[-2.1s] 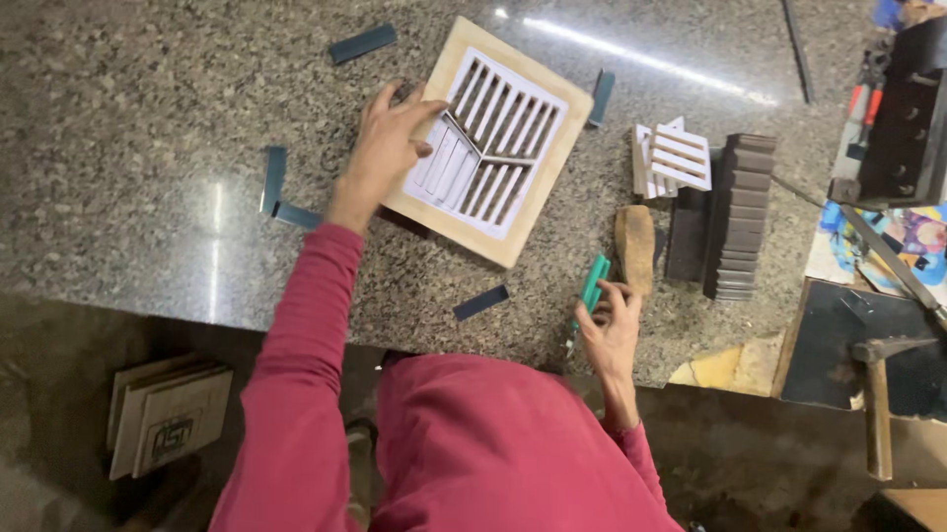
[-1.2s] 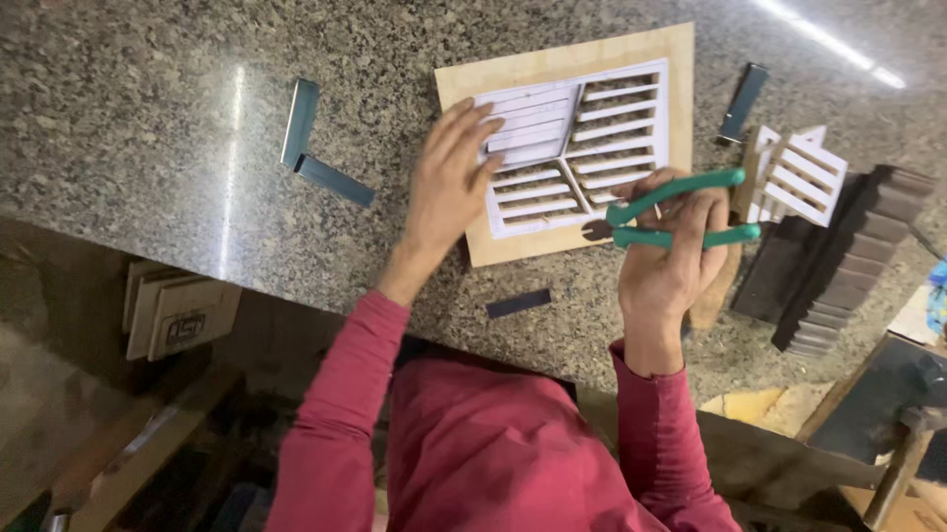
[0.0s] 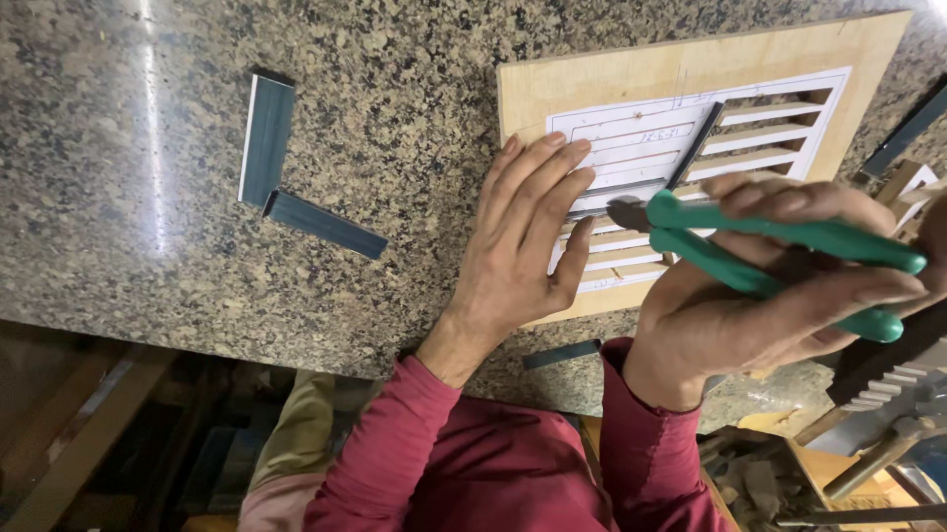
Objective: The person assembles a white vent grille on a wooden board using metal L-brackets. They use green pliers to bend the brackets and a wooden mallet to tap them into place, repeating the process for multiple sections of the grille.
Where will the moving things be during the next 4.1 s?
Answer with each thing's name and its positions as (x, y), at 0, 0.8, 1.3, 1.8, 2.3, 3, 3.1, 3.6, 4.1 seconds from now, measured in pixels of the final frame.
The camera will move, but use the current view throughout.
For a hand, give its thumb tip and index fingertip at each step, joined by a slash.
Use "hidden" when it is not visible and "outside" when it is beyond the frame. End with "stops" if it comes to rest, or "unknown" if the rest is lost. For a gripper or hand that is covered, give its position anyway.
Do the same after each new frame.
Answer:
green-handled pliers: (747, 248) (764, 239) (728, 232) (723, 229) (683, 227) (663, 124) (766, 173) (763, 278) (748, 243)
left hand: (579, 222)/(586, 169) (582, 217)/(583, 171) (591, 215)/(578, 169) (589, 212)/(576, 164) (611, 229)/(569, 158) (619, 245)/(568, 173) (611, 250)/(562, 176) (599, 222)/(586, 172) (593, 217)/(586, 182)
right hand: (828, 272)/(917, 224) (828, 264)/(876, 194) (853, 262)/(796, 200) (827, 269)/(778, 207) (889, 217)/(776, 210) outside outside/(898, 71) (873, 303)/(859, 236) (886, 308)/(817, 244)

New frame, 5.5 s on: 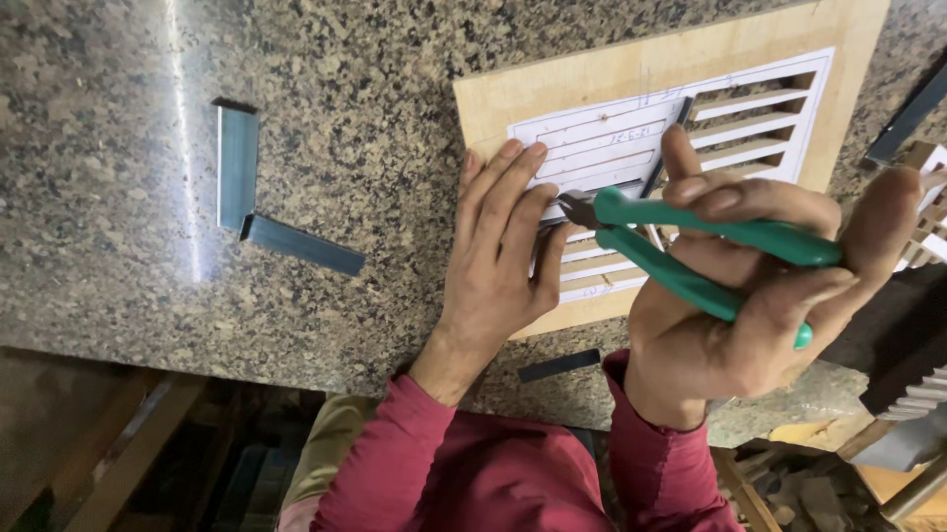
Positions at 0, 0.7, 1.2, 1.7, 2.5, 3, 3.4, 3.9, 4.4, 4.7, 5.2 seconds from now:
wooden board with white slotted grille pattern: (654, 174) (654, 174) (654, 174) (654, 174) (654, 174) (639, 159) (682, 102) (640, 168) (683, 225) (682, 231) (658, 241)
green-handled pliers: (684, 248) (669, 274) (705, 252) (788, 453) (652, 432) (685, 456) (714, 476) (753, 503) stops
thin steel strip bracket: (607, 192) (609, 196) (600, 191) (592, 186) (592, 186) (592, 186) (592, 186) (592, 186) (653, 259) (649, 256) (640, 262)
left hand: (564, 228)/(550, 192) (562, 228)/(556, 190) (563, 231)/(548, 194) (563, 237)/(545, 211) (546, 231)/(531, 214) (549, 205)/(519, 93) (536, 198)/(513, 134) (554, 366)/(561, 315) (627, 305)/(662, 294) (646, 299)/(674, 287) (641, 305)/(666, 294)
right hand: (849, 297)/(886, 204) (842, 341)/(762, 266) (750, 238)/(830, 164) (828, 440)/(804, 377) (609, 386)/(656, 356) (655, 310)/(697, 266) (608, 307)/(682, 250) (844, 229)/(889, 196) (691, 346)/(709, 337) (677, 340)/(694, 336) (670, 333)/(681, 332)

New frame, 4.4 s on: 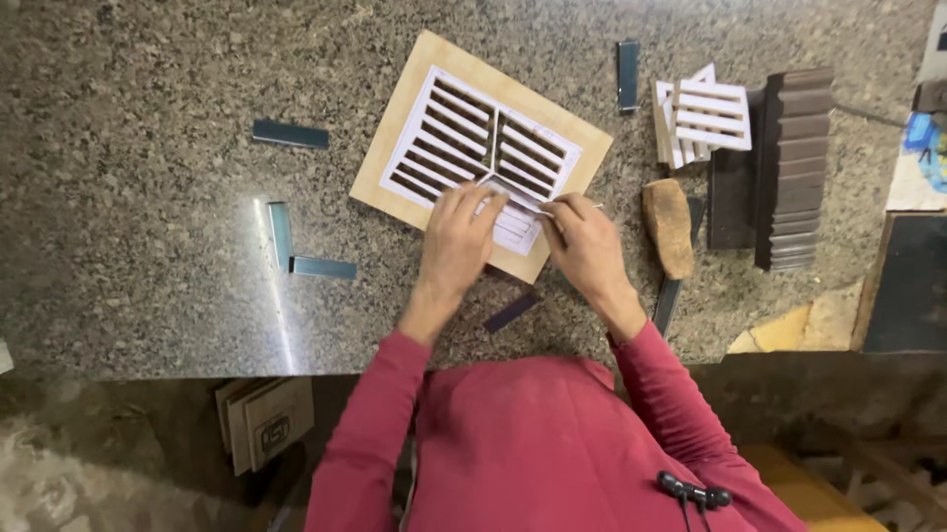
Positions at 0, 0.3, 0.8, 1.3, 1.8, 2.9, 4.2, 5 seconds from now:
wooden block mallet: (667, 228) (667, 228) (667, 228) (667, 228) (667, 228) hidden (665, 208) (614, 207)
thin steel strip bracket: (521, 201) (521, 202) (520, 209) (518, 205) (518, 206) (517, 191) (521, 182) (522, 177)
left hand: (490, 215)/(500, 197) (501, 208)/(507, 193) (500, 213)/(505, 198) (493, 213)/(501, 197) (495, 212)/(502, 197) (486, 192)/(482, 173) (500, 187)/(511, 181) (499, 177)/(511, 177)
right hand: (540, 221)/(546, 211) (534, 223)/(539, 215) (534, 225)/(538, 220) (545, 230)/(544, 225) (545, 230)/(544, 226) (623, 177)/(636, 174) (641, 238)/(681, 196) (608, 235)/(645, 195)

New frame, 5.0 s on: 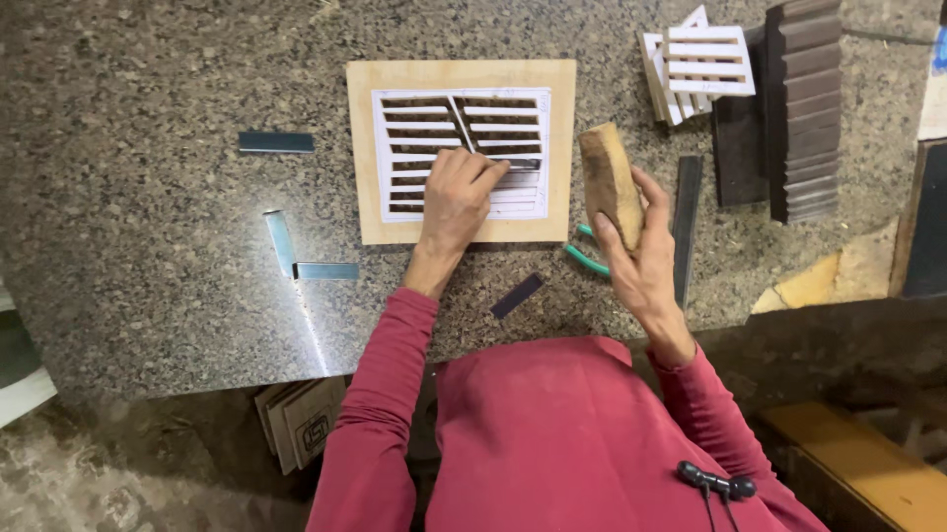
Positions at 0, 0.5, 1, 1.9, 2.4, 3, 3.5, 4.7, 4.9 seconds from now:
wooden block mallet: (611, 186) (596, 185) (580, 189) (582, 187) (544, 188) (566, 178) (653, 171) stops
dark metal strip bracket: (516, 296) (516, 296) (516, 296) (516, 296) (516, 296) (516, 296) (516, 296) (507, 252) (505, 245)
left hand: (488, 168)/(501, 166) (483, 174)/(502, 168) (491, 172)/(505, 170) (494, 179)/(500, 165) (428, 197)/(428, 180) (466, 227)/(447, 189) (489, 254)/(472, 219) (507, 258)/(507, 245) (497, 252)/(497, 240)
right hand: (602, 218)/(638, 173) (590, 219)/(624, 171) (578, 223)/(612, 174) (558, 217)/(578, 191) (553, 225)/(569, 185) (578, 213)/(596, 172) (659, 188)/(680, 165) (598, 228)/(611, 207) (612, 219)/(617, 208)

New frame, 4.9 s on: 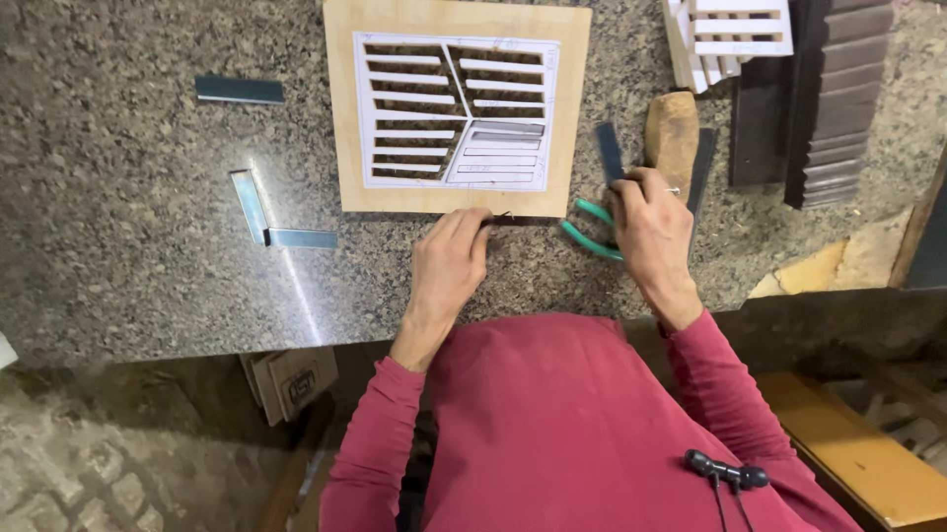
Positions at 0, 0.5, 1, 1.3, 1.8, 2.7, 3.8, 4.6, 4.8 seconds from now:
dark metal strip bracket: (493, 220) (483, 223) (486, 225) (492, 228) (490, 229) (486, 228) (484, 222) (486, 219) (473, 227)
blue metal strip bracket: (610, 152) (558, 170) (560, 184) (533, 214) (498, 121) (465, 123) (447, 141) stops
left hand: (483, 227)/(485, 214) (482, 229)/(482, 217) (483, 233)/(483, 221) (485, 237)/(483, 223) (480, 235)/(480, 220) (477, 234)/(479, 217) (475, 233)/(476, 215) (483, 237)/(478, 212) (466, 229)/(459, 209)
right hand: (613, 196)/(620, 183) (590, 153)/(597, 132) (585, 190)/(569, 173) (582, 202)/(571, 194) (557, 143)/(557, 133) (534, 136)/(532, 131) (567, 121)/(550, 110) (569, 187)/(562, 172) (571, 190)/(563, 179)

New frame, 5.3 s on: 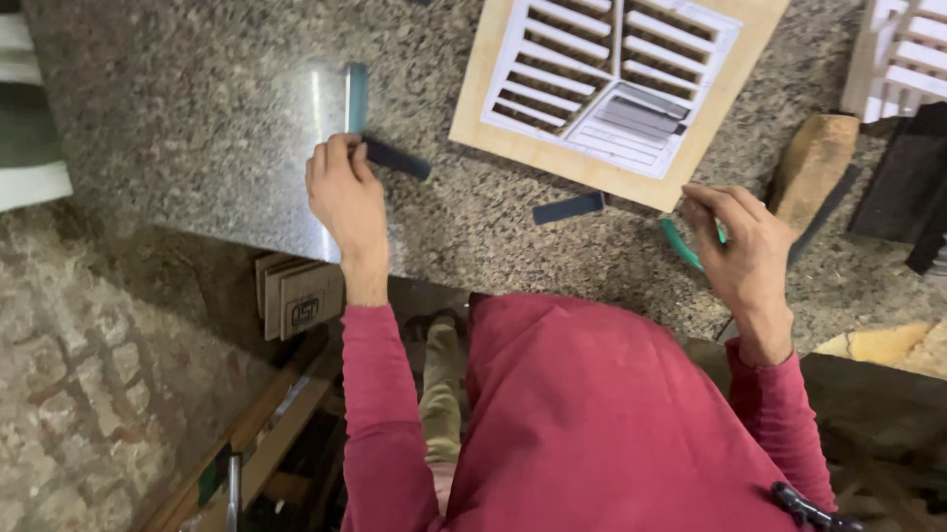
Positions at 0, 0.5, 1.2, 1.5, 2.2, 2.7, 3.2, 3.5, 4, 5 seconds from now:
wooden block mallet: (811, 174) (811, 174) (811, 174) (811, 174) (817, 175) (816, 184) (678, 186) (697, 187) (627, 160) (748, 205)
blue metal strip bracket: (394, 157) (623, 182) (621, 114) (622, 115) (644, 124) (647, 124) (643, 123) (637, 119) (648, 117) (662, 97)
left hand: (361, 144)/(354, 139) (589, 182)/(587, 170) (534, 155)/(535, 143) (556, 141)/(560, 124) (599, 128)/(611, 119) (607, 126)/(611, 122) (606, 129)/(619, 120) (597, 127)/(613, 113) (562, 144)/(570, 113) (638, 118)/(646, 85)
right hand: (694, 207)/(690, 190) (643, 198)/(647, 182) (657, 142)/(646, 126) (660, 144)/(648, 128) (786, 166)/(796, 160) (806, 195)/(851, 169) (661, 225)/(709, 169) (673, 220)/(740, 175) (624, 219)/(644, 166) (748, 239)/(786, 209)

